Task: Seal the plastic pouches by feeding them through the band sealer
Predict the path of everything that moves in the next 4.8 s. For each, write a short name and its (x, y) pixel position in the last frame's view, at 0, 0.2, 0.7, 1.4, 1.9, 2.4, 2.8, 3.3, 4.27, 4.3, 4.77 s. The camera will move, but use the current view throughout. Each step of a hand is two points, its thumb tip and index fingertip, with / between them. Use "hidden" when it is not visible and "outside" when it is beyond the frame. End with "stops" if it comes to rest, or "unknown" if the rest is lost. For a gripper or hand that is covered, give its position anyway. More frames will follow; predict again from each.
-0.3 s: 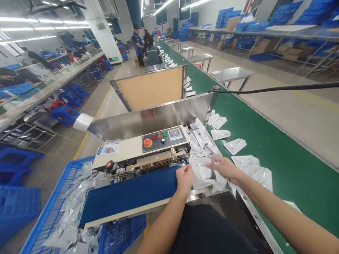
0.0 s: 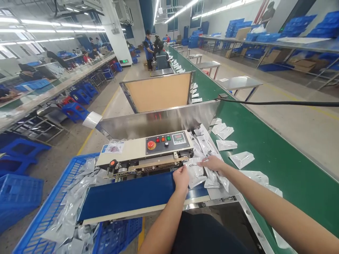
white plastic pouch: (222, 181) (222, 182) (232, 190) (217, 181) (200, 172) (200, 168) (180, 174) (180, 174) hidden hidden hidden
white plastic pouch: (212, 179) (210, 177) (206, 175) (184, 172) (138, 175) (138, 175) (138, 175) hidden hidden hidden hidden
white plastic pouch: (195, 172) (185, 174) (160, 179) (160, 179) (160, 179) hidden hidden hidden hidden hidden hidden
bunch of white plastic pouches: hidden hidden hidden hidden hidden (286, 217) (286, 217) outside outside outside outside
left hand: (189, 162)/(189, 166) (178, 169)/(175, 169) (197, 172)/(201, 172) (177, 171)/(176, 171) (193, 170)/(198, 178) (191, 162)/(193, 169) unknown
right hand: (197, 165)/(203, 163) (196, 163)/(200, 163) (207, 165)/(206, 165) (198, 161)/(199, 165) (202, 165)/(200, 165) (201, 160)/(204, 166) (212, 183)/(211, 190) outside outside outside outside

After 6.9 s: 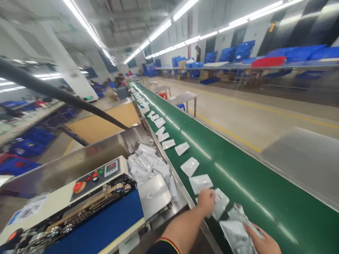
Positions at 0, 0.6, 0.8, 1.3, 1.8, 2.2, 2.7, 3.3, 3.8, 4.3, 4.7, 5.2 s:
bunch of white plastic pouches: (238, 231) outside outside (157, 179) (144, 175) (136, 172) (144, 168) stops
small bunch of white plastic pouches: (218, 203) (229, 222) (225, 215) (142, 166) hidden hidden hidden hidden hidden hidden hidden hidden
white plastic pouch: hidden hidden hidden hidden hidden hidden hidden hidden (168, 167) (178, 160) (197, 215) (192, 188)
left hand: (214, 194)/(217, 199) (236, 213)/(236, 212) (223, 208)/(224, 209) (140, 165)/(142, 165) (122, 199)/(129, 192) (117, 209)/(126, 205) (118, 204)/(126, 202) (116, 207)/(124, 205) (115, 209)/(123, 207) (126, 203)/(133, 202) (168, 218)/(174, 218) (175, 210)/(168, 195)
right hand: (248, 223)/(248, 227) outside outside (157, 167)/(164, 164) unknown

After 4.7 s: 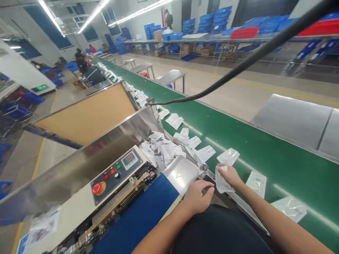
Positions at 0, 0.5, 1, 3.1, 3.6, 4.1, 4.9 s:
white plastic pouch: (223, 179) (211, 160) (322, 246) hidden hidden hidden hidden
white plastic pouch: hidden (194, 169) (196, 158) hidden outside outside hidden
bunch of white plastic pouches: hidden hidden (190, 157) (190, 157) (190, 157) (190, 157) (276, 200)
white plastic pouch: hidden hidden hidden hidden hidden (314, 205) (264, 203)
left hand: (213, 188)/(216, 186) (201, 181)/(190, 172) (200, 159)/(197, 158) unknown
right hand: (216, 164)/(218, 164) (209, 162)/(208, 164) (313, 221)/(317, 225) unknown

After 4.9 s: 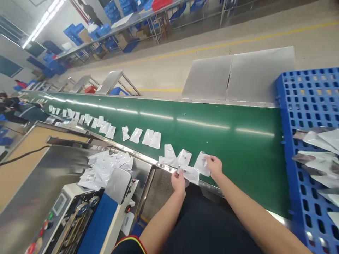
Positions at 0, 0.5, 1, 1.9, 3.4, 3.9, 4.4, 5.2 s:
bunch of white plastic pouches: (203, 163) (196, 177) (202, 169) (176, 151) outside outside outside hidden
white plastic pouch: (169, 152) (169, 152) (175, 158) hidden hidden hidden hidden hidden
white plastic pouch: (156, 140) (156, 140) (156, 140) (160, 140) outside outside outside hidden
left hand: (181, 169)/(178, 170) (185, 169)/(186, 169) (175, 156)/(175, 158) (166, 141)/(166, 139) outside unknown
right hand: (204, 153)/(206, 157) (193, 175)/(198, 174) (196, 159)/(200, 161) (174, 144)/(177, 144) outside outside outside unknown

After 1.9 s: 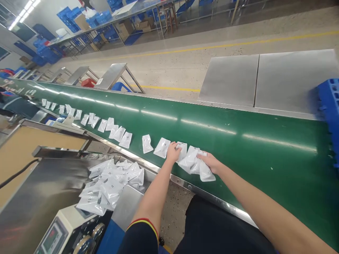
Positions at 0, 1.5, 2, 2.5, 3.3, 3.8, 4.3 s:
white plastic pouch: (181, 150) outside outside outside hidden hidden hidden
white plastic pouch: (147, 144) (147, 144) (147, 144) (147, 144) hidden hidden (155, 161)
white plastic pouch: (126, 140) (126, 140) (126, 140) (126, 140) (126, 140) (123, 161) (112, 244)
left hand: (183, 149)/(180, 146) outside unknown

